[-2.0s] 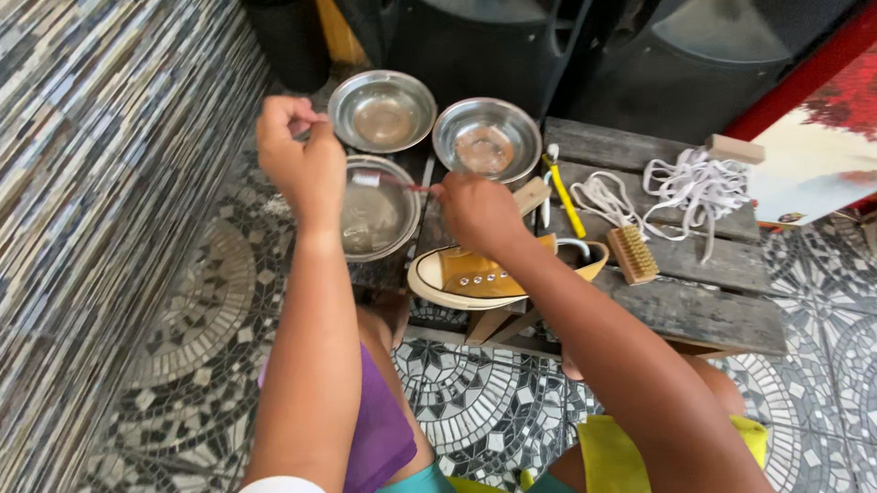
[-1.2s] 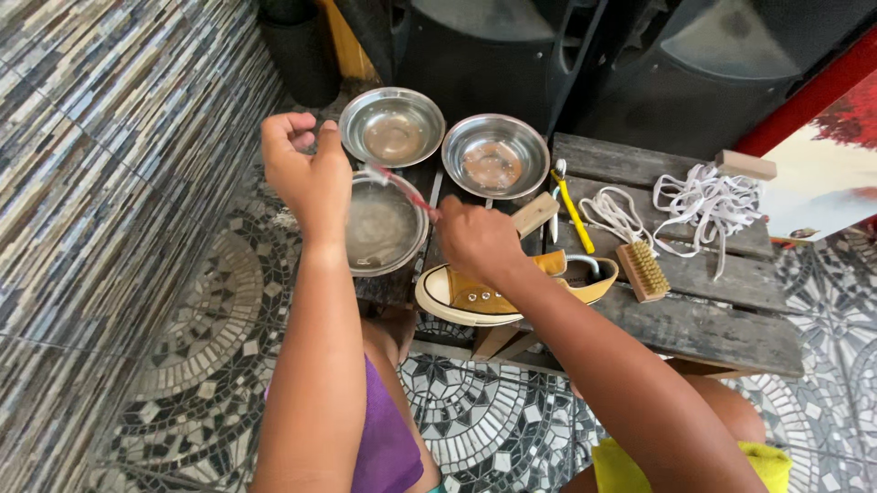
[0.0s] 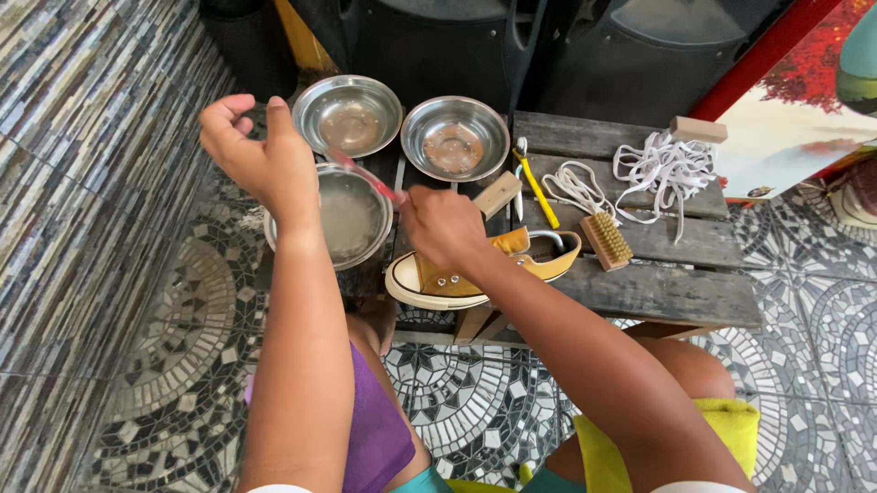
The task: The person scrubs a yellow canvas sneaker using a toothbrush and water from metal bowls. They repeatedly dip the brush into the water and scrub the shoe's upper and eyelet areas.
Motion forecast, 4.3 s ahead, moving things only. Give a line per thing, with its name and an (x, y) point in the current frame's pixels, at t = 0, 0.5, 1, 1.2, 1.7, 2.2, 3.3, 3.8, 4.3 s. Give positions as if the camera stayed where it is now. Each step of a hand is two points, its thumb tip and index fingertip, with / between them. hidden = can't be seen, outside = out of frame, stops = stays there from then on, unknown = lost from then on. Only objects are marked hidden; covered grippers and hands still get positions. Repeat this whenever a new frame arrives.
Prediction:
red toothbrush: (380, 185) (392, 153) (396, 193) (477, 153) (473, 148) (485, 156) (498, 141) (500, 120) (500, 146)
left hand: (274, 104)/(251, 104) (281, 94)/(248, 95) (279, 95)/(240, 95) (368, 115)/(360, 99) (428, 130)/(416, 117) (426, 134)/(413, 122) (431, 134)/(415, 124) (432, 137)/(416, 127) (433, 138)/(422, 129)
right hand: (398, 192)/(419, 220) (417, 181)/(420, 196) (411, 215)/(427, 232) (487, 148)/(511, 164) (479, 145)/(502, 148) (498, 152)/(518, 153) (510, 149)/(524, 160) (512, 144)/(524, 163) (513, 151)/(525, 174)

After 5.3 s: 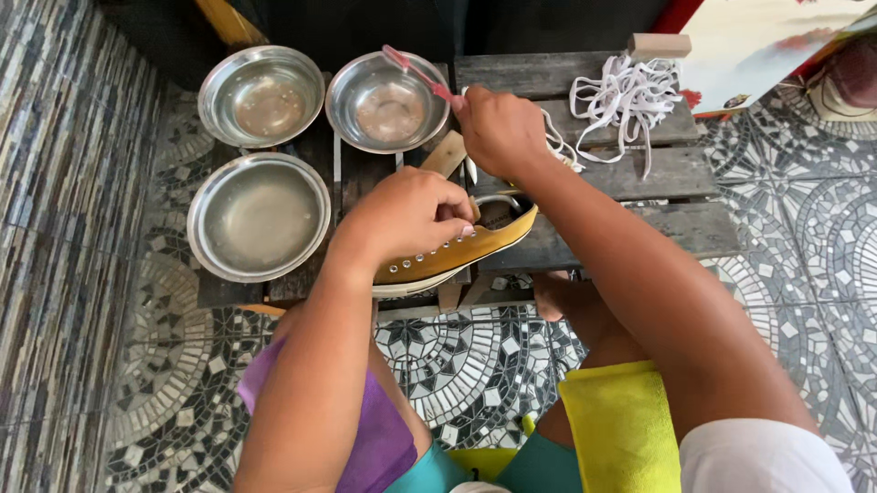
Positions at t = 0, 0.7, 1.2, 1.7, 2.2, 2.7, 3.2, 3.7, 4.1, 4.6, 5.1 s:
red toothbrush: (436, 88) (450, 106) (561, 90) (511, 180) (511, 182) (509, 181) (505, 179) (492, 178) (493, 178) (476, 184) (500, 170)
yellow canvas sneaker: (438, 251) (438, 241) (431, 221) (413, 238) (419, 243) stops
left hand: (466, 229)/(466, 228) (469, 210)/(467, 212) (460, 171)/(450, 183) (426, 186)/(427, 193) (427, 193)/(428, 205) (434, 194)/(435, 201) (426, 185)/(432, 192) stops
right hand: (455, 100)/(477, 115) (467, 110)/(479, 129) (599, 96)/(587, 105) (530, 176)/(535, 166) (519, 176)/(531, 164) (516, 180)/(532, 164) (508, 179)/(529, 163) (493, 177)/(512, 162) (490, 177)/(510, 163) (475, 187)/(491, 171) (498, 169)/(516, 154)

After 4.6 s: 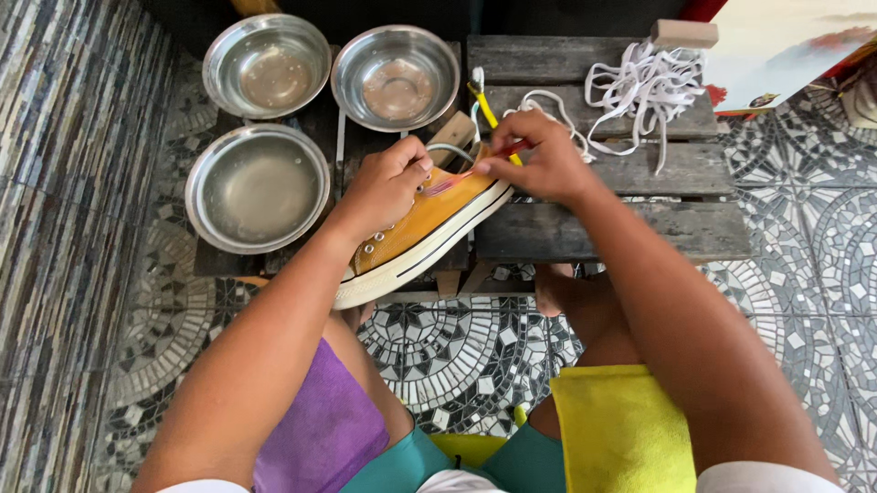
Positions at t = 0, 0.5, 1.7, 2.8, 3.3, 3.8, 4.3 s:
red toothbrush: (478, 167) (505, 154) (510, 170) (510, 169) (487, 182) (503, 162) (498, 154)
right hand: (477, 170)/(495, 155) (503, 153)/(523, 138) (509, 172)/(527, 154) (513, 171)/(526, 154) (483, 181)/(498, 167) (500, 164)/(517, 151) (494, 160)/(513, 144)

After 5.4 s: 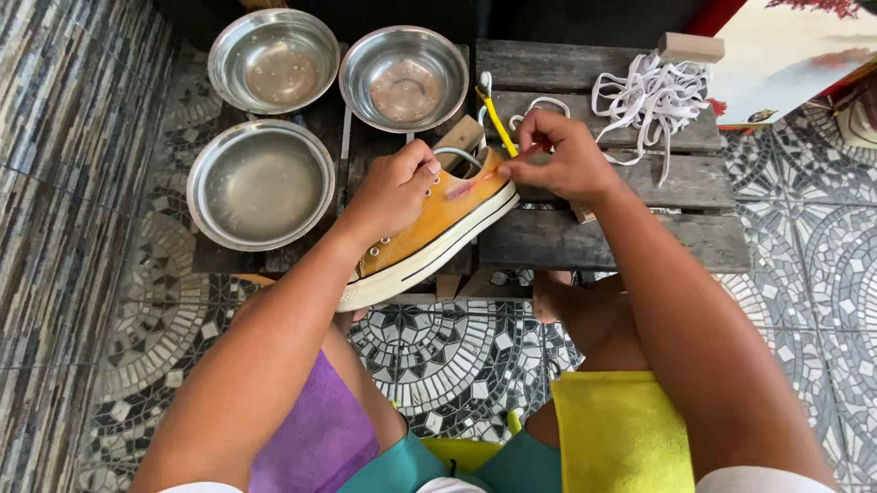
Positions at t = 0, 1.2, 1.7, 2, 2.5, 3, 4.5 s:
red toothbrush: (499, 170) (497, 186) (519, 180) (508, 192) (513, 182) (476, 201) (466, 211)
right hand: (498, 173)/(521, 151) (502, 184)/(533, 168) (524, 182)/(557, 171) (517, 194)/(551, 177) (517, 184)/(555, 169) (481, 192)/(520, 178) (468, 209)/(501, 191)

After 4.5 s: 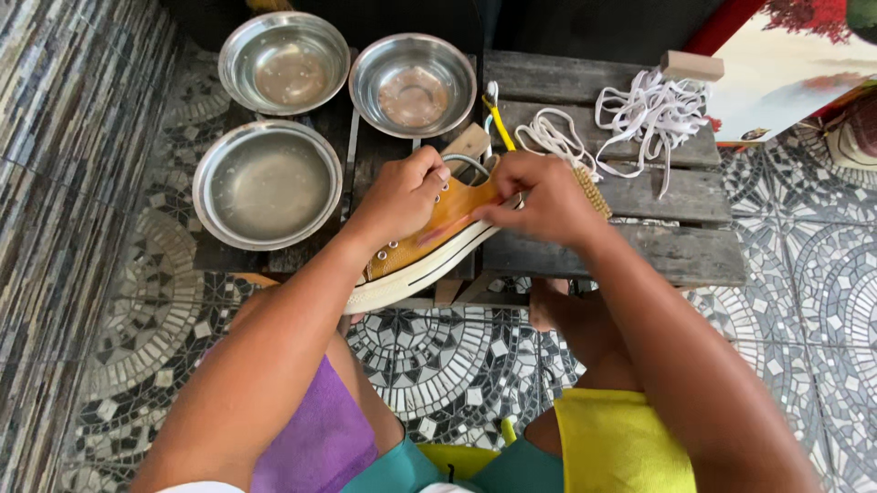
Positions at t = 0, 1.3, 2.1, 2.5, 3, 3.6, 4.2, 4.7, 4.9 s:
red toothbrush: (473, 216) (485, 189) (513, 168) (512, 172) (487, 192) (478, 216) (504, 193) (500, 199) (512, 185)
left hand: (445, 173)/(444, 180) (440, 168)/(441, 176) (441, 171)/(442, 178) (442, 171)/(442, 179) (427, 156)/(427, 165) (434, 164)/(432, 172) stops
right hand: (476, 214)/(509, 198) (483, 190)/(519, 178) (513, 170)/(548, 158) (517, 170)/(551, 159) (489, 191)/(529, 178) (478, 215)/(517, 195) (505, 195)/(540, 179) (501, 201)/(541, 185) (514, 183)/(554, 175)

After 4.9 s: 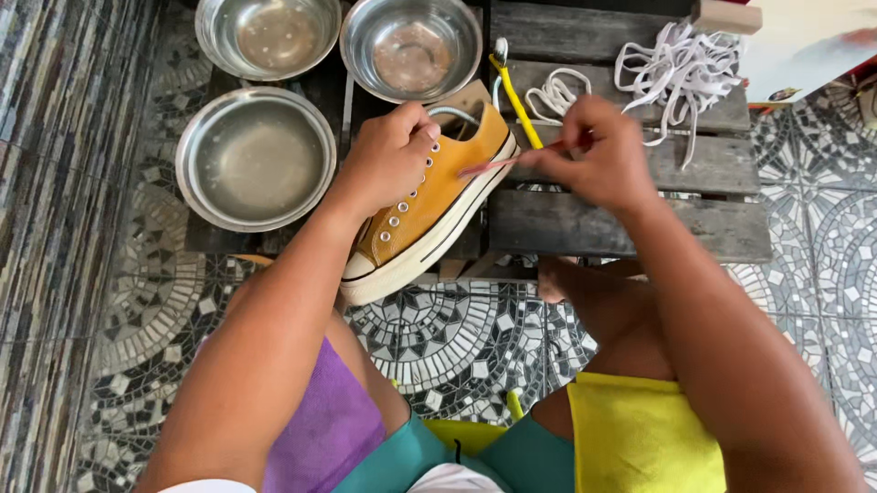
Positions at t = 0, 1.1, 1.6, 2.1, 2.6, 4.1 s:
red toothbrush: (519, 159) (484, 187) (489, 167) (500, 170) (488, 186) (532, 65)
left hand: (436, 135)/(438, 147) (433, 137)/(438, 147) (429, 131)/(433, 141) (433, 132)/(435, 141) (434, 131)/(436, 141) (458, 156)/(460, 160)
right hand: (522, 156)/(566, 148) (484, 189)/(528, 168) (489, 163)/(537, 153) (508, 170)/(555, 157) (493, 184)/(542, 169) (546, 72)/(544, 70)

